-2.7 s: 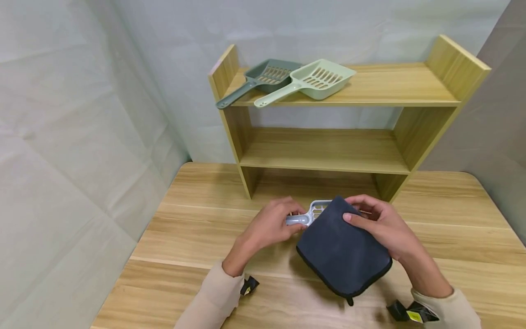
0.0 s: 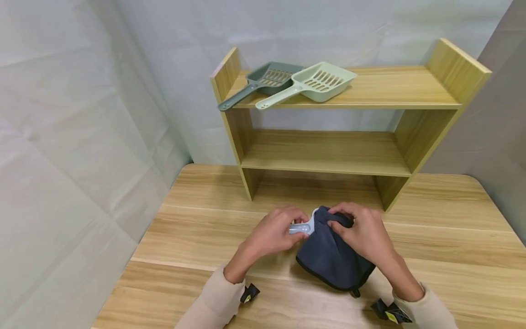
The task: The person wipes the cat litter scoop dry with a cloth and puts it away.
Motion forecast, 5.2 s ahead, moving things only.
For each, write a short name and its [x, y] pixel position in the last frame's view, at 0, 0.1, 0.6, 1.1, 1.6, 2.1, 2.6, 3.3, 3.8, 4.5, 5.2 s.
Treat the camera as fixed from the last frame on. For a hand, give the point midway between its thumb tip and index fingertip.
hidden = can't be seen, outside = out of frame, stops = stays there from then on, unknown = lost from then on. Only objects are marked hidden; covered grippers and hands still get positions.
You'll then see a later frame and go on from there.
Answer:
light blue litter scoop: [311, 224] [311, 224] [312, 217] [310, 217] [310, 222] [308, 214] [312, 217] [310, 214] [303, 207] [302, 201] [309, 205]
dark navy folded cloth: [335, 250] [335, 251] [339, 243] [339, 244] [333, 250] [337, 244] [334, 249] [338, 245] [350, 233] [351, 223] [343, 232]
left hand: [299, 231] [300, 231] [289, 226] [288, 225] [296, 230] [284, 222] [291, 226] [286, 223] [276, 214] [273, 209] [280, 212]
right hand: [322, 219] [322, 220] [332, 213] [328, 216] [319, 221] [329, 215] [321, 220] [328, 217] [346, 204] [349, 196] [343, 196]

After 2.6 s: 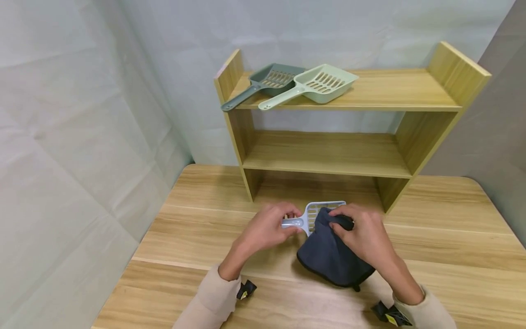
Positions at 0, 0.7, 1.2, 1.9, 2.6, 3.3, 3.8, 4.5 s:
light blue litter scoop: [313, 218] [311, 214] [304, 207] [303, 202] [310, 206] [317, 205] [307, 203] [315, 204]
dark navy folded cloth: [334, 249] [338, 245] [351, 234] [352, 224] [344, 232] [327, 239] [344, 231] [330, 239]
left hand: [292, 226] [287, 223] [277, 214] [274, 209] [281, 212] [289, 213] [279, 210] [288, 214]
right hand: [322, 221] [329, 217] [347, 205] [350, 197] [344, 197] [333, 202] [347, 195] [335, 200]

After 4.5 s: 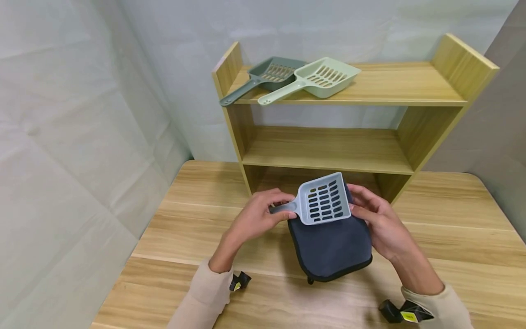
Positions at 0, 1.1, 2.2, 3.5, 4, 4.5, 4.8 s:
light blue litter scoop: [316, 201] [309, 204] [305, 214] [321, 221] [312, 221] [315, 221] [322, 222]
dark navy folded cloth: [330, 237] [342, 235] [352, 225] [339, 235] [349, 234] [349, 235] [341, 237]
left hand: [288, 211] [279, 210] [276, 217] [291, 225] [284, 224] [286, 225] [291, 226]
right hand: [336, 198] [341, 196] [349, 192] [338, 199] [345, 199] [343, 199] [336, 201]

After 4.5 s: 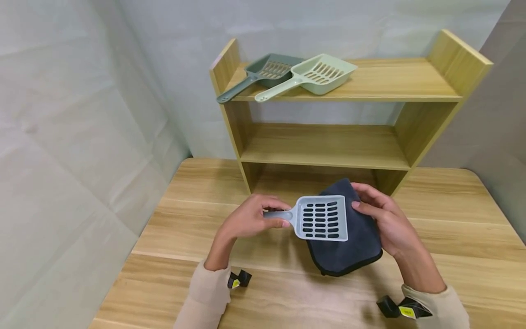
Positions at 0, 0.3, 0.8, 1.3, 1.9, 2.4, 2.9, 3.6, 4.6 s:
light blue litter scoop: [312, 218] [319, 218] [311, 216] [308, 212] [319, 214] [306, 203] [307, 187] stops
dark navy folded cloth: [346, 230] [338, 233] [348, 231] [348, 231] [338, 236] [346, 238] [335, 245] [325, 244] [320, 240]
left hand: [284, 221] [289, 222] [283, 219] [279, 217] [288, 219] [276, 208] [277, 198] stops
right hand: [340, 196] [333, 197] [340, 198] [344, 198] [335, 200] [342, 199] [335, 206] [330, 207] [329, 209]

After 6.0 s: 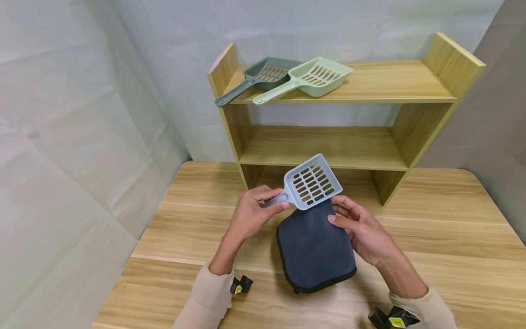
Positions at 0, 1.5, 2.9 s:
light blue litter scoop: [306, 186] [303, 184] [363, 101]
dark navy folded cloth: [316, 246] [330, 258] [339, 265]
left hand: [278, 199] [273, 200] [321, 119]
right hand: [319, 211] [332, 225] [348, 238]

